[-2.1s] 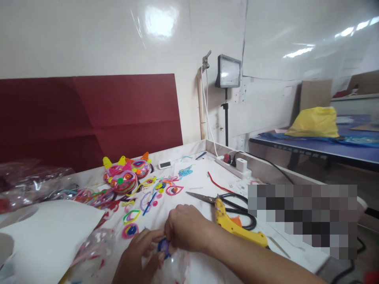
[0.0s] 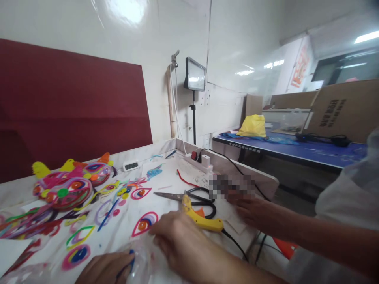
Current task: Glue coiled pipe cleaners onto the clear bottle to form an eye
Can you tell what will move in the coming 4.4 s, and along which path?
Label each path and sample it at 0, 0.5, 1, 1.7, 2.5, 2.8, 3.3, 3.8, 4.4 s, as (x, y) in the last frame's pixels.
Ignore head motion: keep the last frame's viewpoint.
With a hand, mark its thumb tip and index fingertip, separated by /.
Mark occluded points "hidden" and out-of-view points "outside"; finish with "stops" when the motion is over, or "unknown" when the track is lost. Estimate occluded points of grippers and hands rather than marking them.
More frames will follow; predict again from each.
clear round plastic bottle: hidden hidden (133, 275) (131, 278) outside outside outside outside outside
coiled blue pipe cleaner: hidden hidden (132, 261) (131, 267) (125, 271) (125, 272) (124, 268) stops
right hand: (162, 239)/(152, 239) (236, 187)/(235, 184) (240, 196)/(238, 187) (234, 200)/(238, 185) (154, 283)/(139, 269) outside/(126, 273) (136, 280)/(129, 271) outside/(125, 266) outside/(126, 269)

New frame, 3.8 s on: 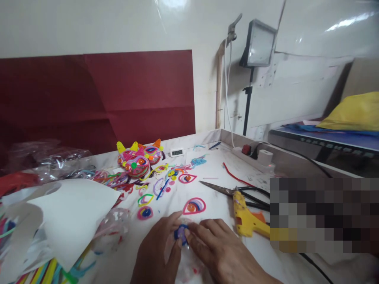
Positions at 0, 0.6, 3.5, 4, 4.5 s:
clear round plastic bottle: (186, 254) (186, 256) (185, 247) (180, 232) (182, 239)
coiled blue pipe cleaner: (181, 234) (182, 235) (181, 233) (175, 221) (177, 226)
left hand: (177, 237)/(180, 215) (177, 237)/(181, 216) (182, 269)/(183, 215) (181, 246)/(169, 204) (182, 260)/(167, 206)

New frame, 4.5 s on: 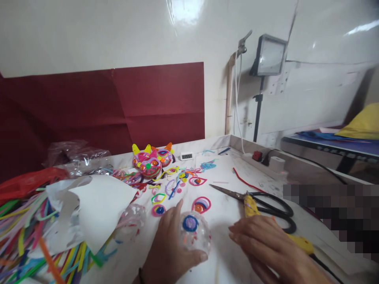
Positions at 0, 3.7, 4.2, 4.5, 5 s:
clear round plastic bottle: (195, 235) hidden (203, 249) stops
coiled blue pipe cleaner: (190, 223) hidden hidden (201, 233) (201, 233)
pink pipe cleaner: hidden (186, 239) (191, 236) (191, 234) (193, 230)
right hand: (243, 255)/(227, 239) (187, 226)/(194, 233) (199, 242)/(205, 247) (207, 233)/(209, 242) (207, 229)/(211, 239)

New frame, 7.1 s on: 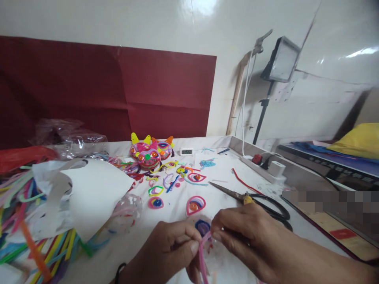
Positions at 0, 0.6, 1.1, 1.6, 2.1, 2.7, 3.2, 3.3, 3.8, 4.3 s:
pink pipe cleaner: (201, 248) (200, 245) (196, 236) (203, 235) (199, 240) (205, 238) (206, 234) (205, 237) (205, 223) (214, 220)
left hand: (202, 245)/(202, 256) (181, 244)/(190, 253) (192, 229)/(196, 234) (203, 250)/(200, 238) (189, 241)/(200, 239) (190, 238)/(202, 243) (188, 237)/(198, 245) (189, 237)/(199, 246) (187, 223)/(194, 227) (185, 221)/(190, 224)
right hand: (218, 232)/(219, 249) (221, 249)/(225, 273) (219, 240)/(226, 267) (227, 238)/(224, 255) (214, 239)/(202, 238) (219, 238)/(214, 251) (217, 239)/(211, 243) (217, 239)/(216, 256) (228, 225)/(226, 235) (252, 222)/(247, 232)

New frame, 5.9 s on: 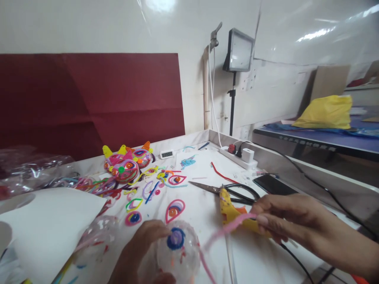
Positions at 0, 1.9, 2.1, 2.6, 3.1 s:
clear round plastic bottle: (178, 254) (179, 244) (179, 248) (180, 246) hidden
pink pipe cleaner: (222, 232) (235, 202) (213, 185) (176, 189) (176, 189)
left hand: (173, 278)/(168, 231) (179, 280)/(181, 217) (181, 281)/(182, 220) (172, 267)/(166, 216) unknown
right hand: (253, 217)/(257, 234) (274, 199)/(268, 211) (241, 185)/(239, 194) (192, 175)/(193, 174) (259, 230)/(234, 210)

